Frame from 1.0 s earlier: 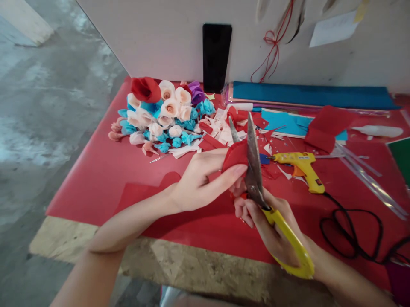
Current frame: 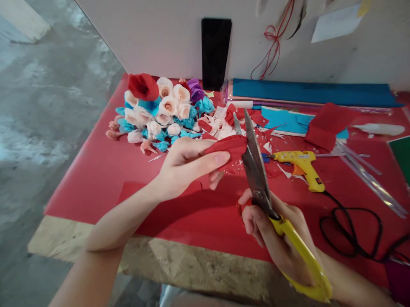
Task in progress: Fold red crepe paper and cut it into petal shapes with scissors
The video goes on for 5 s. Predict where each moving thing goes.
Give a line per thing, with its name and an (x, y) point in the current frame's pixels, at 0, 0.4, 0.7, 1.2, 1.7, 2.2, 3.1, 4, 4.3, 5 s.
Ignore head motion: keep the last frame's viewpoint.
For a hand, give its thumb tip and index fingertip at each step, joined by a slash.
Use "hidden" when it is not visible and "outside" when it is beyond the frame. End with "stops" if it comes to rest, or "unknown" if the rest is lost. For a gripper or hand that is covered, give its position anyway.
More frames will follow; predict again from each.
yellow-handled scissors: (265, 205) (291, 185) (277, 192) (261, 202) (259, 202) (260, 201) (261, 201) (287, 180) (283, 182) (288, 188)
folded red crepe paper petal: (229, 148) (218, 147) (231, 166) (231, 155) (230, 161) (230, 165) (232, 163) (245, 190) (245, 190) (255, 199)
left hand: (231, 156)/(211, 184) (219, 154)/(199, 179) (233, 173)/(211, 195) (235, 163)/(220, 188) (236, 174)/(226, 192) (239, 175)/(228, 195) (240, 174)/(227, 192) (252, 200)/(234, 213) (251, 200)/(232, 213) (255, 201)/(248, 210)
right hand: (247, 208)/(241, 208) (273, 190)/(263, 187) (256, 204)/(250, 189) (250, 218)/(240, 203) (246, 212)/(239, 209) (246, 205)/(241, 208) (244, 206)/(240, 206) (266, 186)/(260, 187) (260, 193)/(255, 187) (262, 195)/(262, 191)

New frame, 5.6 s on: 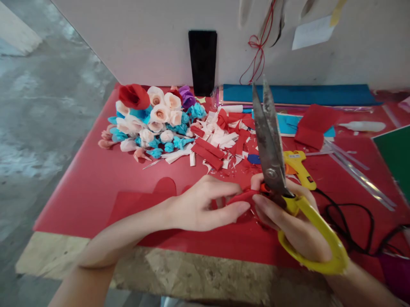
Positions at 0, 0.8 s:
yellow-handled scissors: (279, 188) (256, 200)
folded red crepe paper petal: (244, 198) (217, 164)
left hand: (249, 206)/(237, 219) (218, 165)/(224, 191)
right hand: (252, 193)/(252, 193) (243, 212)/(235, 207)

